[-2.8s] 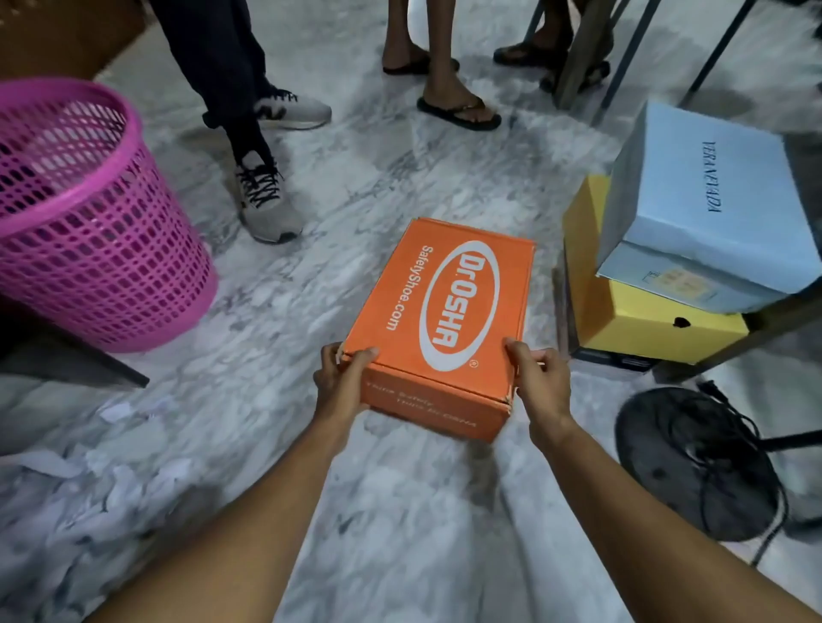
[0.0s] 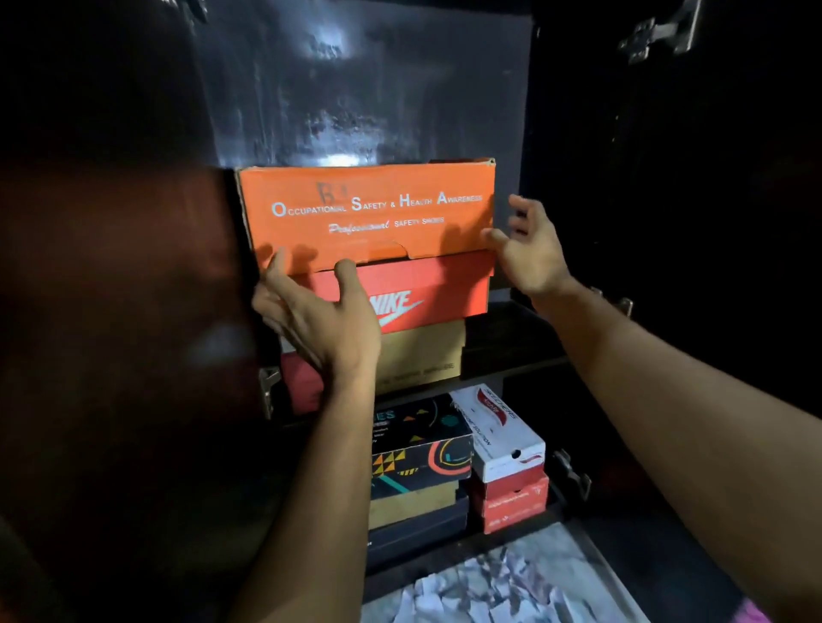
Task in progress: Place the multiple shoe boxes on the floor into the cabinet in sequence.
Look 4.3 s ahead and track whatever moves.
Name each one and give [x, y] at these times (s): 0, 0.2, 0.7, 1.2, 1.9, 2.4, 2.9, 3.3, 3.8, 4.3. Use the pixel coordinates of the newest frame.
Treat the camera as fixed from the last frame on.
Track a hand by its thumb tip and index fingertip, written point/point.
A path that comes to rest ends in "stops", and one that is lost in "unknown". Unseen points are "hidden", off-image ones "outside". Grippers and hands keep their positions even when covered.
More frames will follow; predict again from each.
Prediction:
light blue Veranevada shoe box: hidden hidden hidden hidden hidden outside outside [587, 397] [548, 327] [519, 317]
left hand: [337, 265]/[286, 257] [444, 334]/[430, 319] outside unknown
right hand: [477, 232]/[507, 201] [531, 317]/[541, 287] outside unknown

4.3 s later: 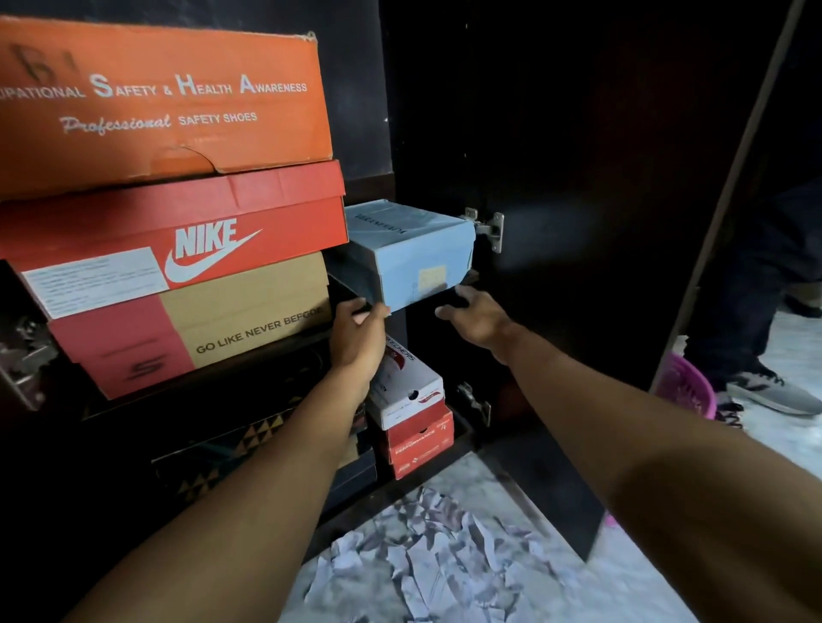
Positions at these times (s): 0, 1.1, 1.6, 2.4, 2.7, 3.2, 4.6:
light blue Veranevada shoe box: [401, 251] hidden hidden [418, 268] stops
yellow Lace Lynelle shoe box: hidden outside outside outside [643, 592] [489, 244] [426, 203]
left hand: [387, 304]/[372, 299] outside outside outside [579, 457]/[555, 428] [408, 188]/[399, 216] [767, 502]/[764, 492]

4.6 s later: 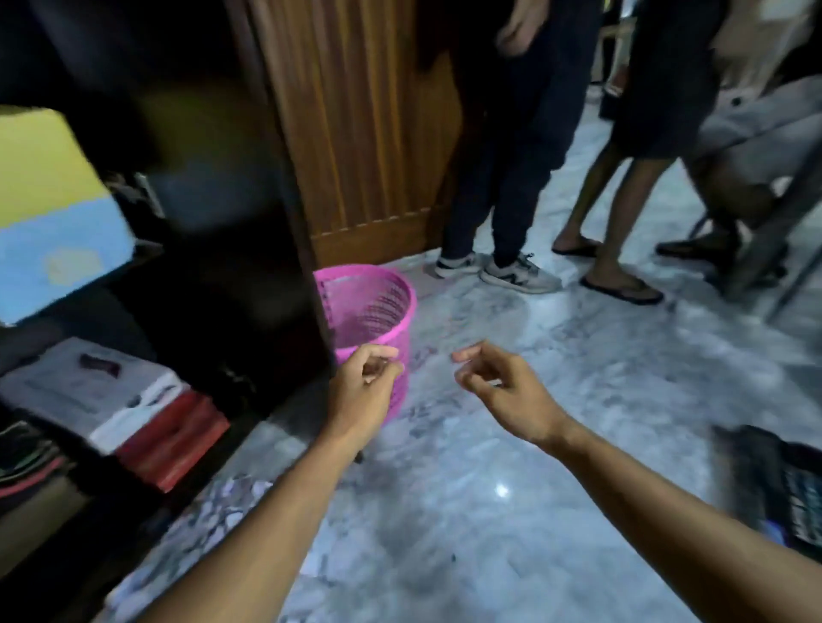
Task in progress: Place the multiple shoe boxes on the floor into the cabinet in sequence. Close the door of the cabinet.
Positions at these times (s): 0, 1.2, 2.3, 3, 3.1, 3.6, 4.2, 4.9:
black Skechers shoe box: [781, 488] [774, 508] [275, 478] outside outside outside outside outside
dark right cabinet door: [218, 193] [218, 193] [218, 193] [218, 193] [218, 193] [218, 193] [218, 193] outside
left hand: [400, 368]/[400, 362] [711, 511]/[687, 516] [248, 447]/[263, 400] outside outside outside outside outside
right hand: [462, 381]/[453, 370] [785, 554]/[790, 578] [371, 344]/[374, 321] outside outside outside outside outside

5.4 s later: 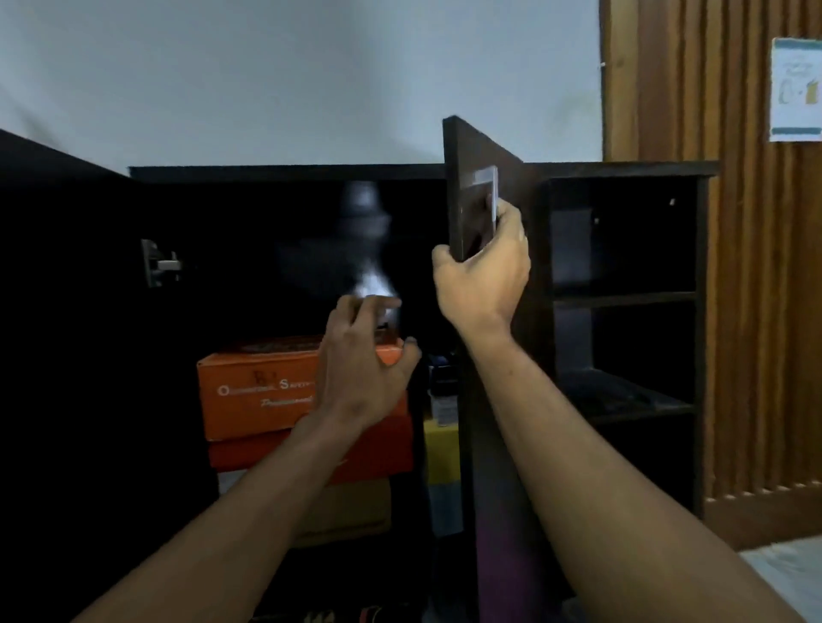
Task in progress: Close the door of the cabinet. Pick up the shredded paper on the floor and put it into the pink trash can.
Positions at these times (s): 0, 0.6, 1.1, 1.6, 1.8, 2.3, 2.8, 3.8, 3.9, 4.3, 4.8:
dark right cabinet door: [495, 372] [483, 361] [484, 367] [475, 371] [474, 366] [473, 377] outside stops
dark left cabinet door: [71, 360] [8, 434] [176, 398] [264, 398] [271, 391] [259, 403] outside stops
left hand: [416, 343]/[402, 306] outside [111, 209]/[101, 157] [300, 232]/[314, 232] [324, 234]/[332, 236] [334, 242]/[341, 241] [348, 349]/[342, 337] outside outside outside outside
right hand: [438, 250]/[479, 212] [389, 250]/[437, 213] [412, 221]/[428, 216] [408, 228]/[407, 236] [401, 231]/[400, 240] [391, 243]/[393, 243] [394, 332]/[397, 326] outside outside outside outside

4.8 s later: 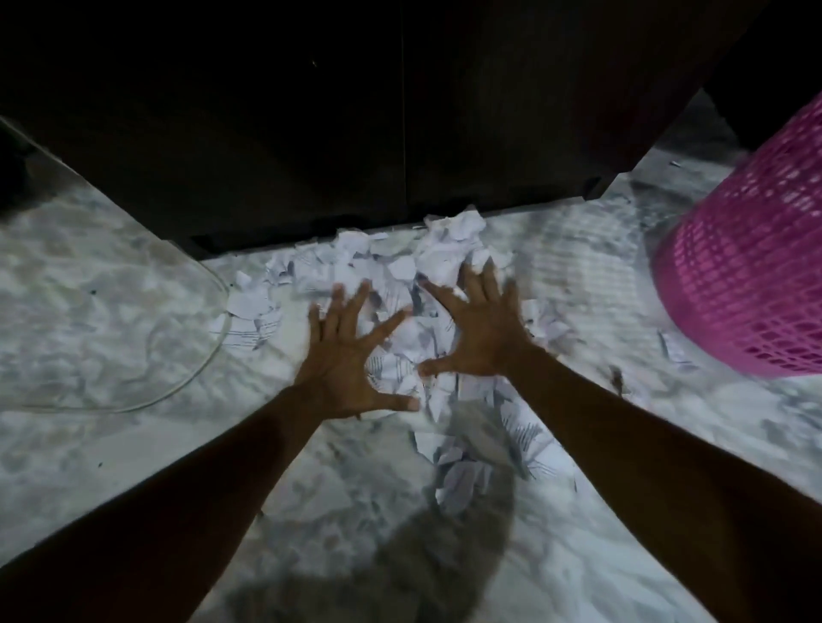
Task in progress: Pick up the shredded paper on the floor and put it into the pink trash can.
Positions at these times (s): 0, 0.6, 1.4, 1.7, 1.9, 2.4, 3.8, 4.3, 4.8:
bunch of shredded white paper: [411, 344] [439, 351] outside outside outside hidden hidden hidden hidden
wad of shredded white paper: hidden [572, 373] [572, 373] [572, 373] [572, 373] [572, 373] [403, 311] [412, 309] [407, 294]
left hand: [418, 403]/[402, 303] [431, 352]/[436, 331] outside outside outside [710, 266]/[715, 226] [384, 348]/[355, 299] [384, 276]/[355, 237] [416, 367]/[385, 265]
right hand: [419, 368]/[427, 277] [446, 335]/[452, 323] outside outside outside outside [447, 305]/[467, 259] [407, 285]/[433, 228] [417, 371]/[440, 262]

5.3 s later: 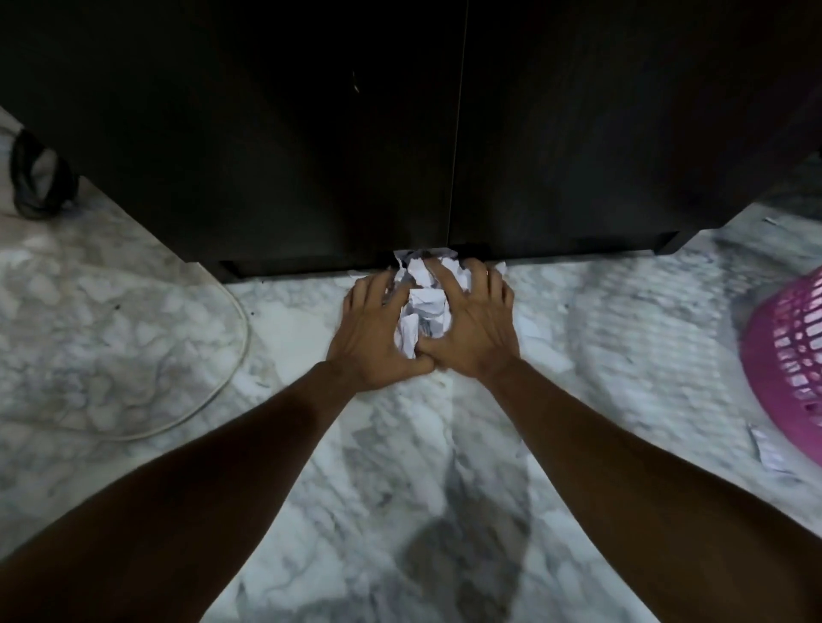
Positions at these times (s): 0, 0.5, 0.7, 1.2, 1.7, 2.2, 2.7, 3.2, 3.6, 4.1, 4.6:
wad of shredded white paper: [424, 306] [409, 316] [413, 331] [487, 393] [648, 283] outside outside stops
small white paper scraps: hidden hidden hidden [417, 390] [417, 390] [417, 390] [417, 390] [417, 390] [436, 380] [442, 374] [446, 354]
small white paper scraps: [771, 450] [771, 450] [771, 450] [771, 450] [771, 450] [771, 450] [771, 450] [735, 448] [707, 447] [529, 409] [508, 341]
left hand: [434, 357]/[410, 278] [400, 328]/[407, 302] [409, 348]/[418, 319] [482, 419]/[490, 406] [742, 331]/[768, 293] unknown
right hand: [411, 328]/[436, 261] [412, 336]/[421, 313] [423, 351]/[427, 331] [495, 408]/[502, 402] [748, 317]/[763, 299] unknown

